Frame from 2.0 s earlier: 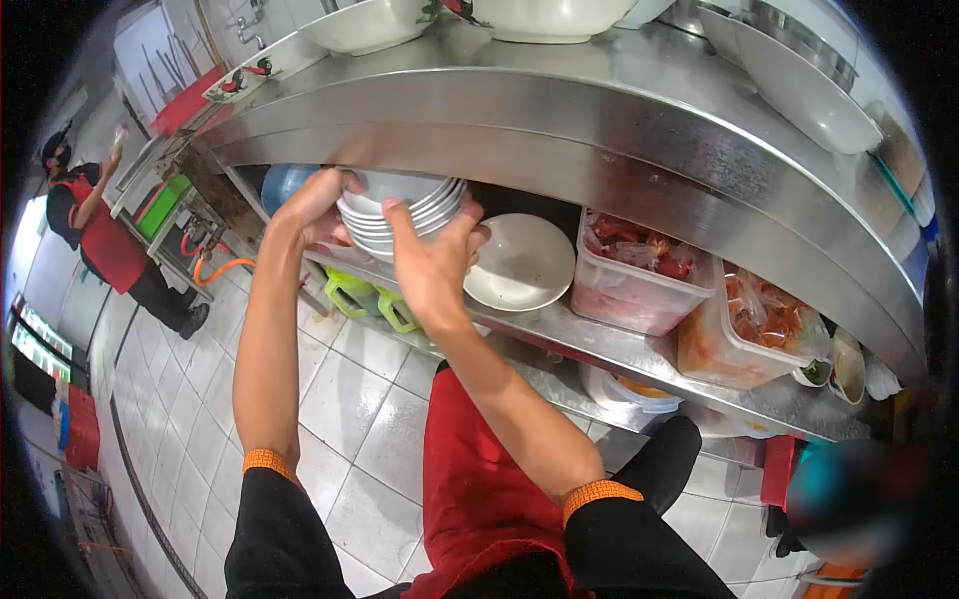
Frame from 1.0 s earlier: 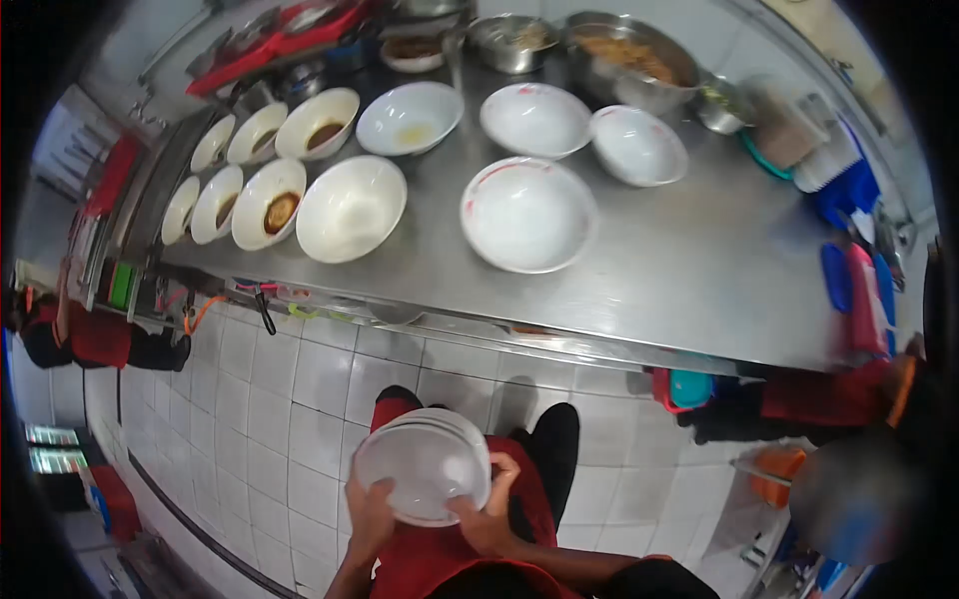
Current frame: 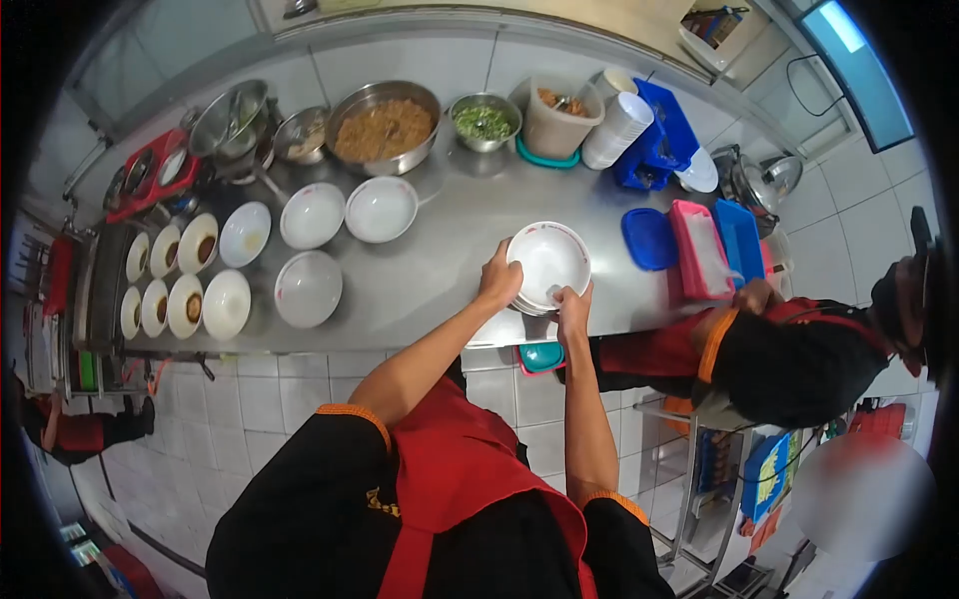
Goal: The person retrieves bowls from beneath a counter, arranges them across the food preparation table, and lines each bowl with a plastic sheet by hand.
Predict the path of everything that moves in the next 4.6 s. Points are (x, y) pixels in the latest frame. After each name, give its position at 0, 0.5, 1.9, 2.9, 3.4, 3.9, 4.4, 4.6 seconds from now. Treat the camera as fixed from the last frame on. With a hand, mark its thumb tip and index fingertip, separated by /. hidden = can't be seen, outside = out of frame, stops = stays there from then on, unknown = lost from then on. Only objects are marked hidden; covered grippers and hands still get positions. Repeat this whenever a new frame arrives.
white bowl with red rim pattern: (547, 264) (595, 197) (382, 287) stops
white bowl with red rim pattern: hidden hidden (513, 202) (456, 198) stops
white bowl with red rim pattern: hidden hidden (591, 197) (598, 190) (479, 271) stops
white bowl with red rim pattern: hidden hidden hidden hidden (589, 200) (584, 200) (538, 190) (543, 180)
left hand: (513, 262)/(510, 238) (569, 203)/(550, 171) (370, 312)/(365, 314) (371, 295)/(349, 286) (463, 249)/(464, 214) (450, 245)/(460, 223) (454, 246)/(469, 222) (472, 233)/(485, 206)
right hand: (559, 293)/(573, 272) (614, 214)/(638, 190) (543, 210)/(545, 207) (626, 187)/(631, 190) (504, 263)/(502, 266) (602, 218)/(614, 215) (568, 193)/(571, 190) (569, 173)/(570, 173)

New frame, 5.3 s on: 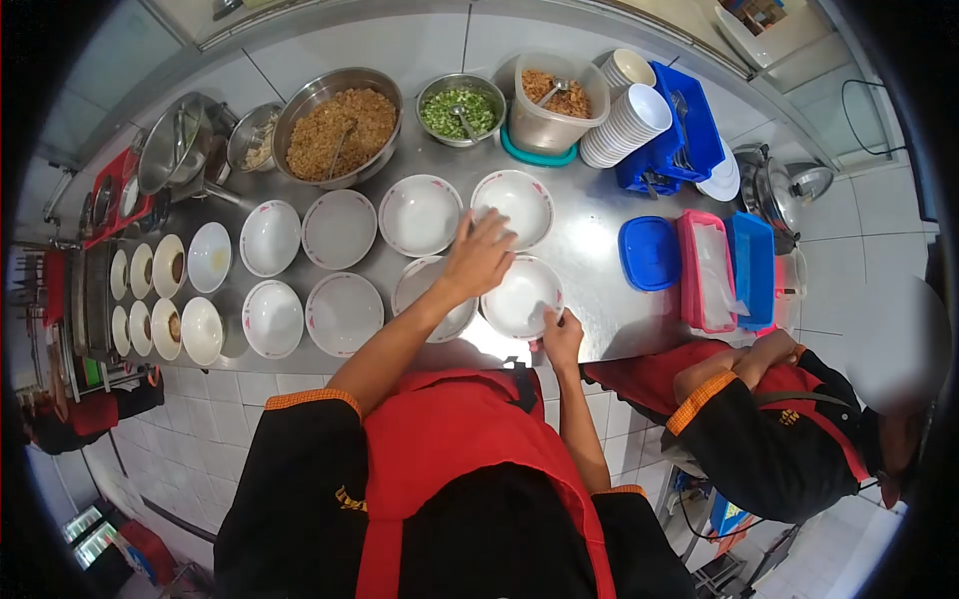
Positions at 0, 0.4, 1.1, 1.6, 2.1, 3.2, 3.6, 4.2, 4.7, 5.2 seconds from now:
white bowl with red rim pattern: (511, 208) (513, 207) (549, 385) (443, 459) (297, 403) hidden hidden hidden hidden hidden
red tray with lidded containers: hidden hidden (522, 350) (522, 350) (522, 350) (522, 350) (535, 349) (531, 323) (537, 323) (531, 315)
left hand: (511, 253)/(511, 232) (473, 203)/(468, 187) (462, 406)/(460, 401) (396, 487)/(374, 468) (390, 484)/(386, 479) (361, 436)/(360, 441) (432, 348)/(429, 345) (490, 320)/(495, 317) (521, 344)/(519, 335) (532, 340)/(542, 327)
right hand: (552, 310)/(549, 316) (539, 216)/(555, 215) (562, 399)/(571, 372) (466, 466)/(466, 459) (318, 403)/(321, 398) (371, 409)/(378, 409) (526, 355)/(540, 354) (505, 324)/(522, 316) (592, 318)/(596, 312) (608, 281)/(612, 281)

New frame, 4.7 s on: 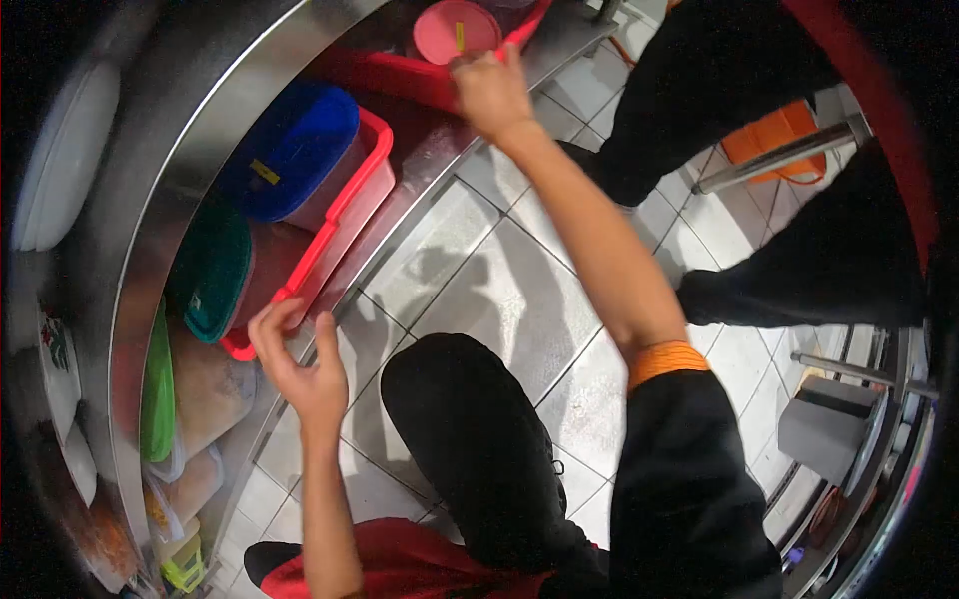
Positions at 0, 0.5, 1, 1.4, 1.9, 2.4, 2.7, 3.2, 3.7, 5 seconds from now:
red tray with lidded containers: (292, 217) (289, 218) (302, 242) (302, 242) (302, 242) hidden hidden hidden hidden hidden
left hand: (315, 311)/(284, 297) (369, 265)/(359, 214) (387, 255)/(369, 197) (244, 500)/(185, 281) unknown
right hand: (464, 82)/(460, 69) (413, 9)/(424, 5) outside (458, 166)/(492, 145) unknown

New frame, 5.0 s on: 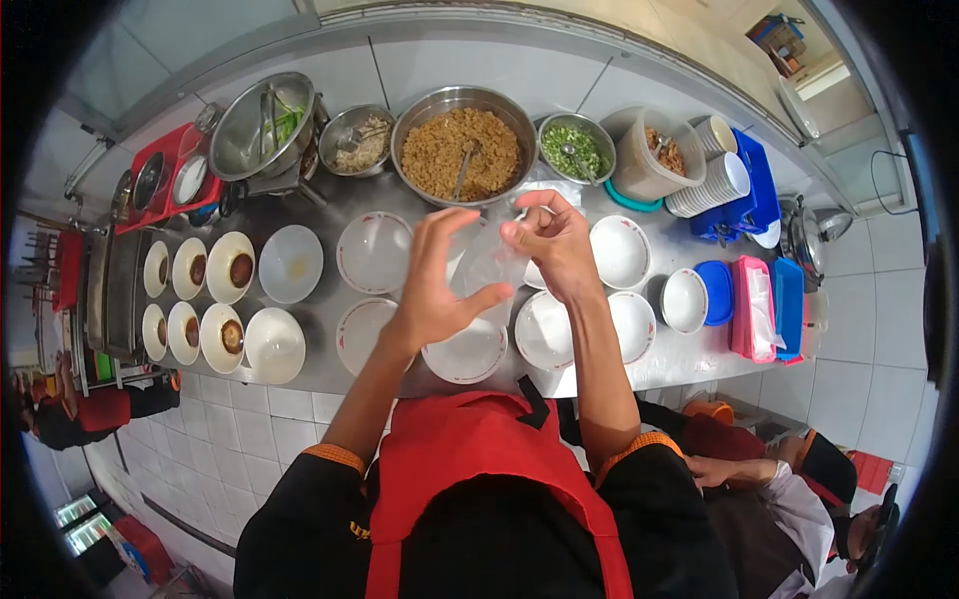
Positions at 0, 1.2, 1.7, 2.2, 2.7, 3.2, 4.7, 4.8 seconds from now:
bundle of clear plastic sheets: (547, 203) (547, 203) (547, 203) (547, 203) (545, 203) (579, 215) (616, 239) (616, 239)
clear plastic sheet: (489, 258) (447, 223) (362, 269) (375, 243) stops
clear plastic sheet: hidden hidden hidden hidden hidden hidden (492, 232) (516, 234)
left hand: (496, 265)/(472, 218) (368, 194)/(374, 198) (293, 224)/(291, 223) (400, 262)/(394, 227) (394, 236)/(385, 208) (524, 228)/(552, 237) (440, 245)/(439, 242) (429, 246)/(428, 249)
right hand: (506, 231)/(518, 206) (512, 173)/(510, 174) (431, 222)/(415, 221) (413, 255)/(406, 211) (549, 220)/(558, 201) (609, 238)/(604, 223) (538, 223)/(532, 224) (557, 214)/(548, 210)

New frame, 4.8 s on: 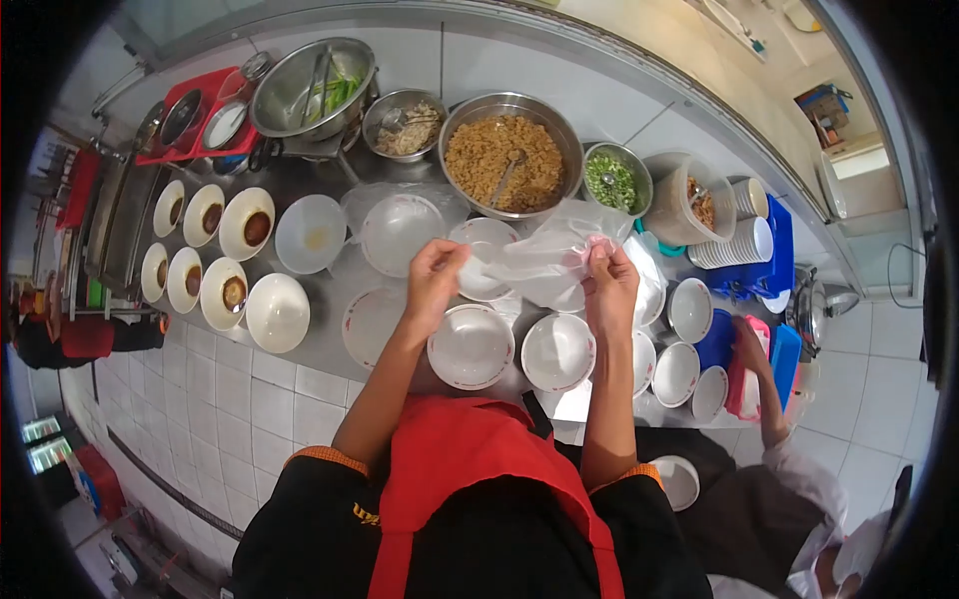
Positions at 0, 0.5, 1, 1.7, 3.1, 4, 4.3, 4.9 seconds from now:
clear plastic sheet: (551, 256) (533, 266) (491, 286) (541, 322) (400, 314) (375, 322) (372, 327) (368, 322)
left hand: (463, 249)/(461, 251) (540, 268)/(539, 262) (423, 258)/(410, 247) (478, 327)/(509, 274) (407, 341)/(403, 309) (400, 390)/(382, 353) (401, 406)/(383, 356) (395, 357)/(394, 323)
right hand: (596, 246)/(587, 240) (540, 286)/(564, 296) (573, 271)/(575, 271) (591, 377)/(613, 337) (419, 348)/(421, 291) (374, 342)/(350, 317) (363, 337)/(358, 303) (407, 373)/(403, 334)

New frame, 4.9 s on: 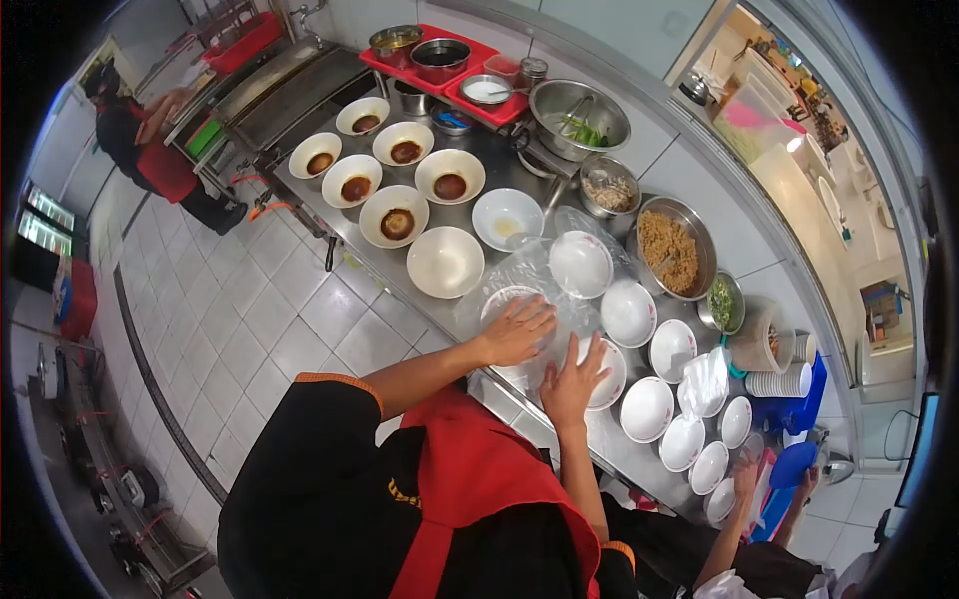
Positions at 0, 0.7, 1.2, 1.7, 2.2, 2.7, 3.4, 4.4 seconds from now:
clear plastic sheet: hidden hidden hidden hidden (739, 386) (710, 431) (719, 426) (736, 397)
left hand: (536, 352)/(552, 324) (539, 356)/(554, 319) (538, 360)/(550, 323) (545, 364)/(560, 323) (687, 414)/(696, 397) (710, 421)/(708, 423) (717, 408)/(715, 408) (724, 388)/(719, 387)
right hand: (552, 366)/(573, 332) (517, 325)/(521, 292) (572, 399)/(591, 382) (664, 421)/(684, 412) (759, 398)/(756, 397) (718, 428)/(715, 428) (723, 428)/(729, 433) (744, 405)/(741, 411)

